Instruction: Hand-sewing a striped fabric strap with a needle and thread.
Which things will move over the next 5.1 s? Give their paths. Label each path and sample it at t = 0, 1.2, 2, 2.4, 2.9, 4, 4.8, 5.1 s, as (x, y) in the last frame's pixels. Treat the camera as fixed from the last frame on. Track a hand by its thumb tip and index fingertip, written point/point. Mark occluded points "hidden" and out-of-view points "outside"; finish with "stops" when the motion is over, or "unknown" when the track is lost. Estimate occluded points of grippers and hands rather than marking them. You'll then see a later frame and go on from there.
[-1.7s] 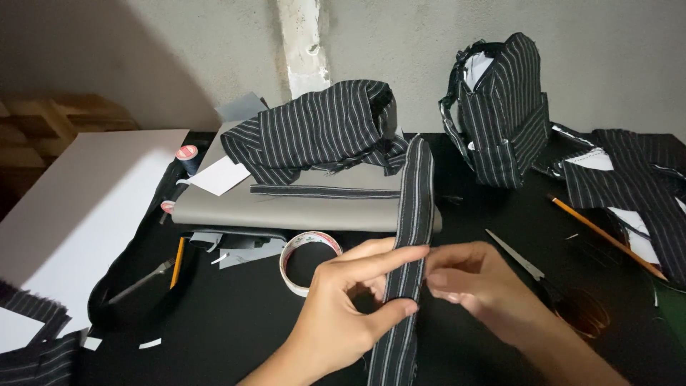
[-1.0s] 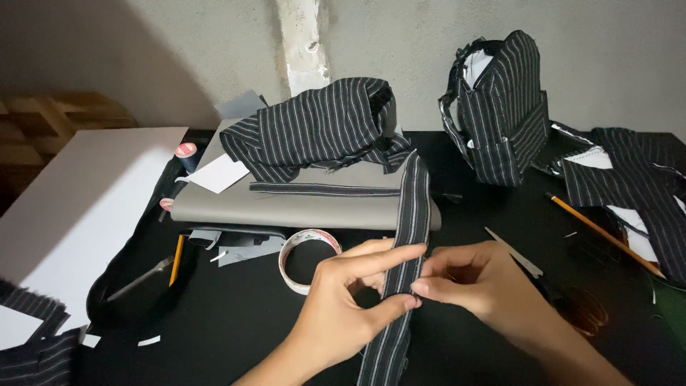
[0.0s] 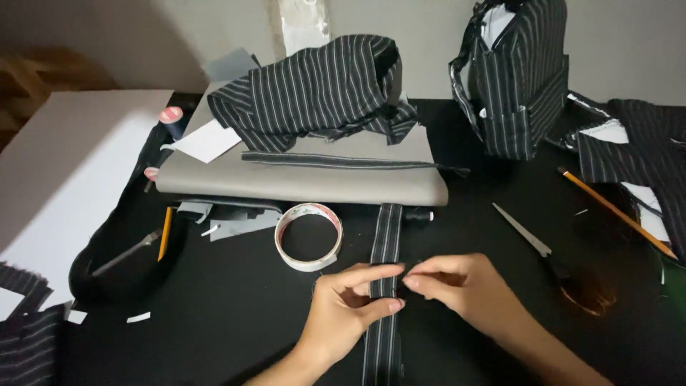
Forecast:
wide striped fabric strap: (383, 289) (391, 303) (387, 301) (381, 300) (380, 297) (382, 297) (385, 297) (395, 299)
sewing needle with thread: hidden (415, 284) (417, 300) (419, 308) (400, 301) (400, 300) (400, 299) (405, 306)
left hand: (404, 304)/(403, 266) (408, 320)/(411, 282) (406, 315)/(406, 273) (398, 308)/(398, 269) (396, 308)/(397, 269) (397, 309)/(399, 272) (397, 308)/(401, 275) (387, 311)/(411, 287)
right hand: (408, 282)/(401, 287) (408, 307)/(403, 312) (426, 291)/(406, 284) (426, 315)/(436, 292) (413, 312)/(404, 287) (411, 314)/(406, 304) (412, 314)/(405, 305) (412, 312)/(409, 313)

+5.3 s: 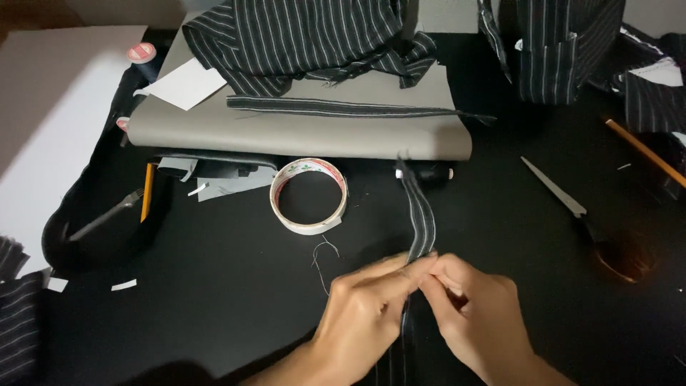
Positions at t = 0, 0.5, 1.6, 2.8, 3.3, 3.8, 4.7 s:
wide striped fabric strap: (414, 268) (414, 268) (425, 274) (415, 274) (417, 278) (438, 270) (411, 271)
sewing needle with thread: (424, 282) (439, 303) hidden (509, 176) hidden hidden (446, 233)
left hand: (400, 282)/(431, 257) (435, 294)/(438, 258) (444, 303)/(447, 263) (437, 296)/(440, 252) (436, 300)/(438, 250) (448, 316)/(454, 303) (416, 268)/(397, 277)
right hand: (424, 277)/(430, 293) (439, 250)/(423, 266) (434, 270)/(462, 287) (508, 189)/(507, 195) (460, 240)/(431, 240) (462, 228)/(457, 245) (438, 260)/(437, 265)

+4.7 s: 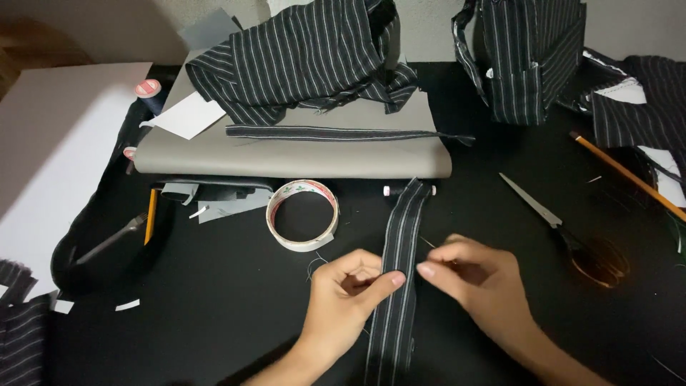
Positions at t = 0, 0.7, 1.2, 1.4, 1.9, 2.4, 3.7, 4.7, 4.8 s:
left hand: (402, 276)/(385, 285) (417, 296)/(397, 258) (418, 300)/(399, 252) (422, 307)/(402, 255) (421, 306)/(410, 269) (397, 276)/(383, 269) (395, 274)/(376, 266) (401, 280)/(383, 260) (399, 279)/(382, 257)
right hand: (422, 268)/(421, 273) (417, 272)/(414, 282) (417, 267)/(410, 274) (422, 258)/(414, 265) (431, 248)/(428, 262) (419, 264)/(419, 269) (410, 276)/(410, 272) (413, 275)/(409, 280) (411, 277)/(407, 280)

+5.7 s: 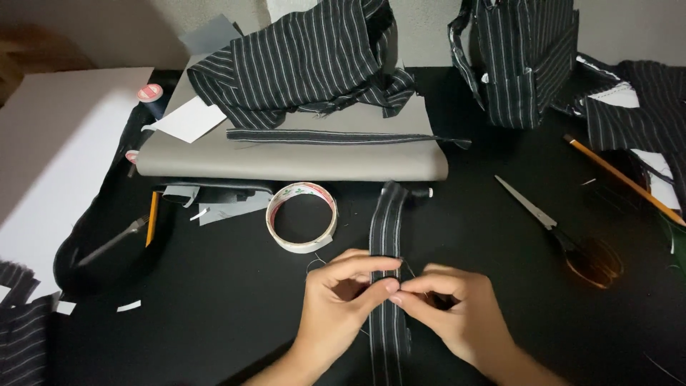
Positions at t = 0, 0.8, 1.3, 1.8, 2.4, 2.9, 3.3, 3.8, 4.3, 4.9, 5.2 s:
sewing needle with thread: (411, 269) (424, 256) (473, 208) (472, 217) (407, 274) (407, 276) (408, 278) hidden hidden hidden hidden
left hand: (399, 282)/(400, 263) (399, 287)/(397, 263) (411, 308)/(412, 279) (406, 307)/(411, 273) (403, 300)/(404, 262) (404, 301)/(405, 263) (405, 299)/(406, 264) (406, 296)/(408, 269) (407, 298)/(407, 263) stops
right hand: (394, 298)/(392, 297) (422, 287)/(406, 285) (473, 227)/(454, 222) (469, 231)/(466, 210) (419, 277)/(409, 273) (417, 278)/(409, 274) (415, 282)/(407, 275) (412, 288)/(407, 282) (407, 290)/(403, 281) (412, 277)/(410, 270) (401, 278)/(404, 272)

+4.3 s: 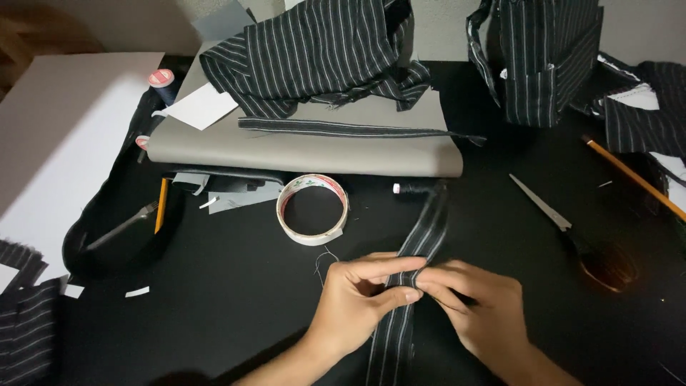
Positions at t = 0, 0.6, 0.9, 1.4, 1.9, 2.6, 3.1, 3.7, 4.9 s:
wide striped fabric strap: (404, 281) (405, 276) (401, 277) (405, 275) (407, 276) (406, 279) (407, 279) (417, 283) (427, 291)
left hand: (420, 295)/(421, 260) (419, 294)/(418, 258) (418, 293)/(418, 256) (419, 292)/(418, 255) (418, 293)/(420, 256) (416, 295)/(421, 259) (417, 294)/(422, 259) (415, 297)/(435, 271) (437, 319)/(444, 278)
right hand: (420, 287)/(417, 279) (426, 275)/(425, 268) (416, 275)/(419, 269) (525, 260)/(508, 263) (556, 228)/(543, 223) (435, 299)/(429, 292) (435, 298)/(430, 287) (437, 300)/(429, 294) (447, 283)/(439, 309)

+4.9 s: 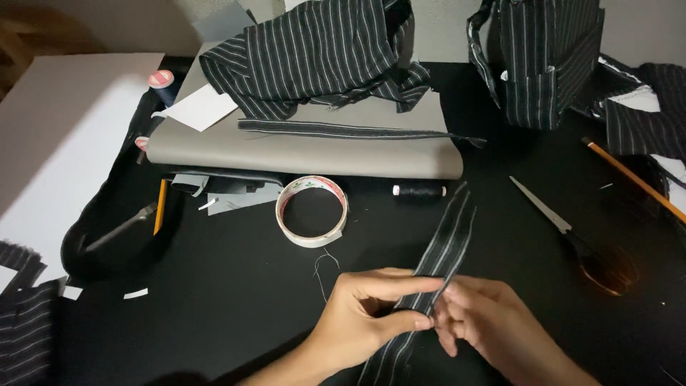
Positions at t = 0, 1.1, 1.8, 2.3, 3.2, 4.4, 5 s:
wide striped fabric strap: (423, 294) (428, 293) (423, 289) (410, 285) (414, 289) (412, 296) (409, 294)
left hand: (433, 322)/(441, 281) (436, 324)/(442, 288) (434, 316)/(439, 279) (425, 308)/(425, 266) (426, 314)/(429, 271) stops
right hand: (444, 285)/(436, 311) (435, 301)/(432, 314) (526, 229)/(522, 231) (510, 227)/(504, 237) (437, 300)/(429, 298) (433, 304)/(429, 313) (426, 302)/(423, 302)

